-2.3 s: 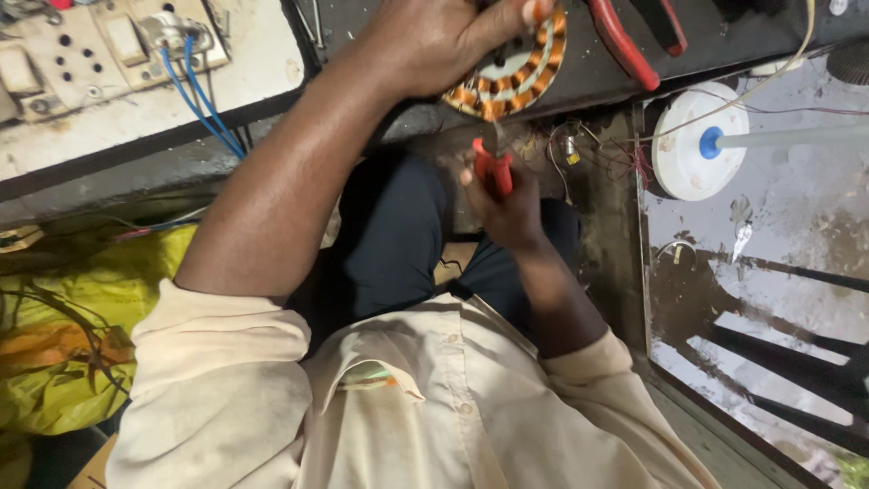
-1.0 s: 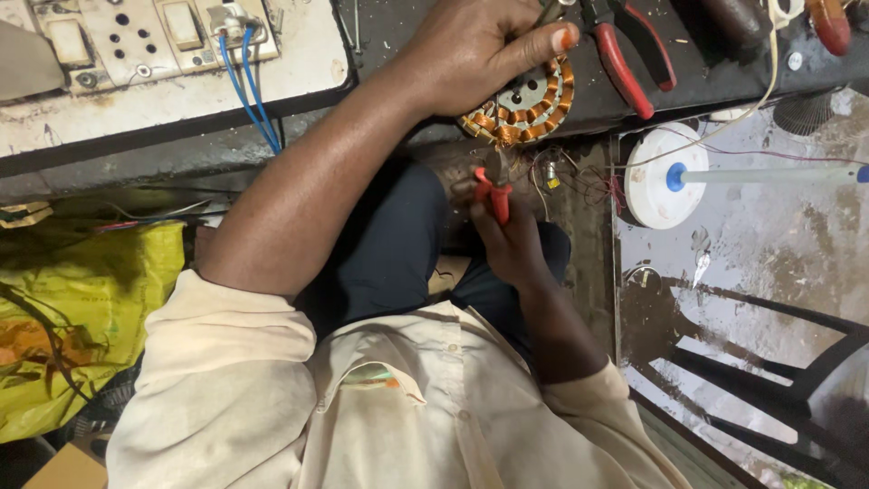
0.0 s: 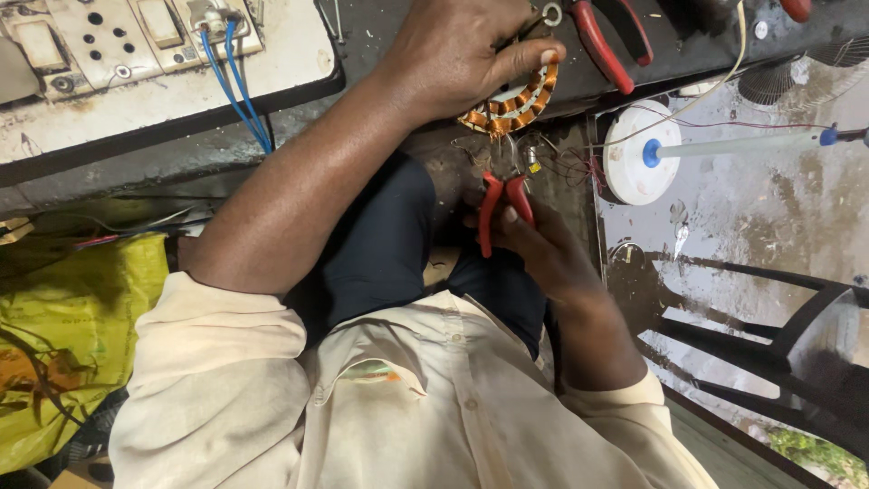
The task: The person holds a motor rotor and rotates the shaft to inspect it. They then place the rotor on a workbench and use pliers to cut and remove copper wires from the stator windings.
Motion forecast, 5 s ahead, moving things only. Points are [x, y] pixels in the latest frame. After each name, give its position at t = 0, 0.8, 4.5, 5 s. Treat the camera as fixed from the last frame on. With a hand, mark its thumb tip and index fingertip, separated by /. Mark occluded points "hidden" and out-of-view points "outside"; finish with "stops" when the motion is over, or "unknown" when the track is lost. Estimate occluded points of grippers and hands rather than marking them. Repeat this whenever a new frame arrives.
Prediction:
red-handled cutting pliers: [505, 192] [515, 192] [535, 188] [537, 180]
left hand: [553, 55]/[517, 43] [562, 91]/[537, 58] [539, 92]/[515, 34] [542, 96]/[517, 52]
right hand: [510, 213]/[484, 192] [523, 208]/[499, 200] [541, 226]/[518, 212] [554, 223]/[533, 193]

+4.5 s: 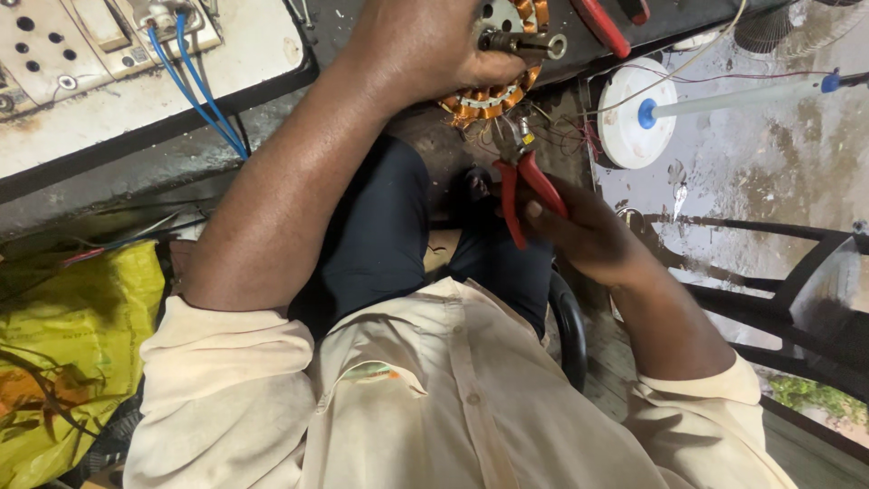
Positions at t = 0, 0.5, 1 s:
left hand: [518, 70]/[487, 9] [522, 74]/[492, 28] [527, 69]/[483, 24]
right hand: [531, 212]/[506, 198] [543, 207]/[520, 177] [529, 196]/[510, 196]

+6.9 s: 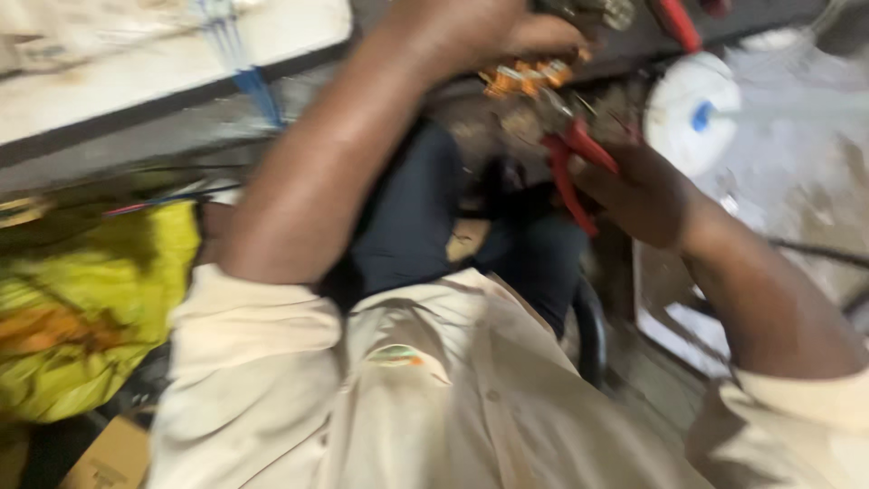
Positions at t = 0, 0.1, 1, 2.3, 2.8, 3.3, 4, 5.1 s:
copper-wound motor stator with shaft: hidden [542, 32] [537, 21] [571, 7] [557, 19] [557, 15] [554, 22] [551, 22]
red-handled cutting pliers: [569, 147] [570, 146] [538, 141] [524, 106] [539, 128] [532, 125] [514, 121] [532, 147]
right hand: [579, 169]/[561, 182] [573, 166]/[553, 172] [524, 179]/[507, 165] [491, 124]/[500, 103] [511, 158]/[505, 136] [503, 154]/[496, 137] [474, 131]/[479, 119] [517, 170]/[509, 183]

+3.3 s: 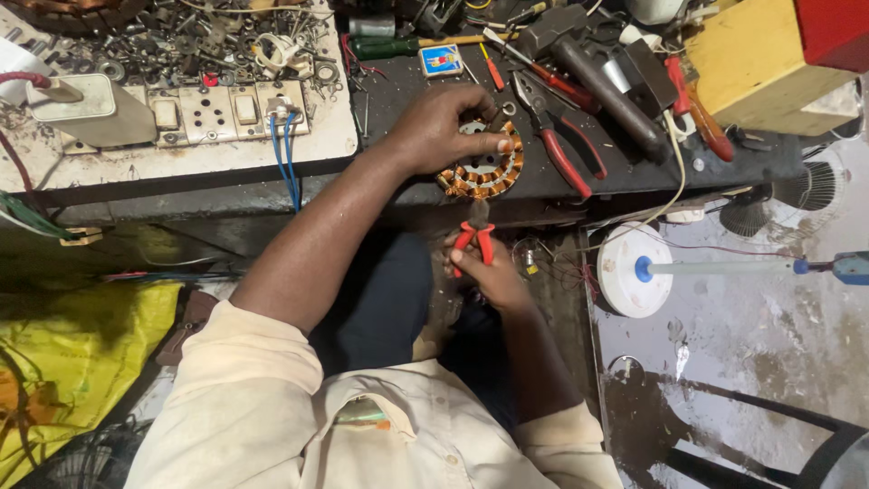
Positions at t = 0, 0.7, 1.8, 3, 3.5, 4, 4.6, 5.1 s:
red-handled cutting pliers: [477, 235] [465, 234] [475, 248] [480, 245] [492, 249] [495, 249] [490, 253] [477, 254]
left hand: [508, 146]/[488, 119] [509, 140]/[488, 125] [508, 163]/[483, 125] [504, 166]/[478, 126] [501, 173]/[479, 128] [494, 185]/[484, 126] stops
right hand: [454, 254]/[450, 242] [435, 239]/[439, 231] [463, 264]/[458, 276] [475, 261]/[463, 271] [491, 267]/[481, 274] [499, 262]/[488, 271] [491, 263]/[477, 264] [452, 279]/[455, 267]

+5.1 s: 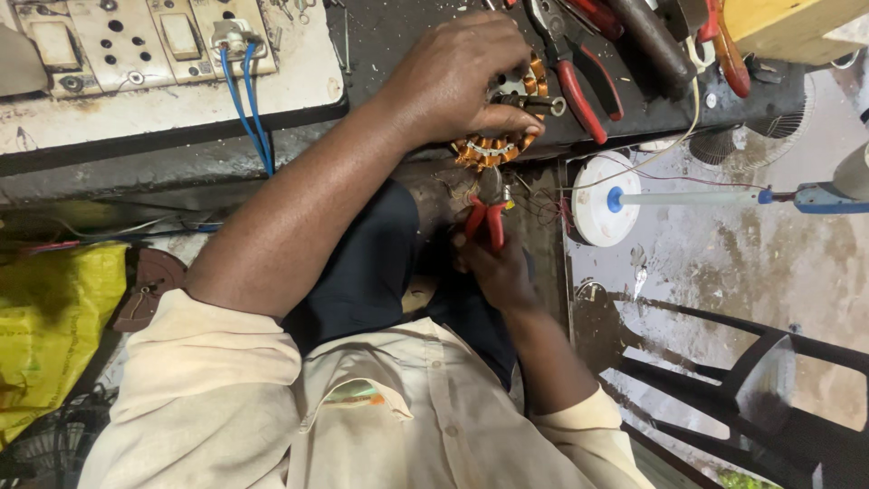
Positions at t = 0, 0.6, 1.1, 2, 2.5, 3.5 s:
red-handled cutting pliers: [487, 211] [481, 194] [488, 208] [479, 206] [489, 224] [504, 230]
left hand: [531, 138]/[517, 63] [542, 110]/[509, 57] [536, 97]/[495, 70] [540, 95]/[504, 72] [542, 117]/[510, 79] [536, 148]/[517, 77]
right hand: [460, 240]/[462, 225] [459, 191]/[472, 189] [460, 215]/[471, 210] [450, 209]/[458, 193] [477, 240]/[471, 230] [511, 245]/[489, 232]

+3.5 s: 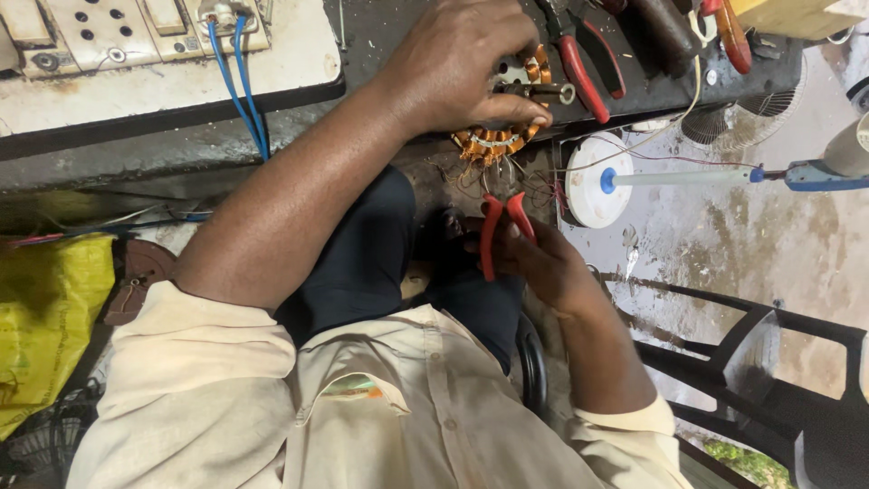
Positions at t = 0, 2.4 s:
red-handled cutting pliers: [504, 213] [482, 193]
left hand: [540, 127]/[522, 51] [540, 96]/[512, 37]
right hand: [512, 230]/[488, 216] [457, 201]/[462, 184]

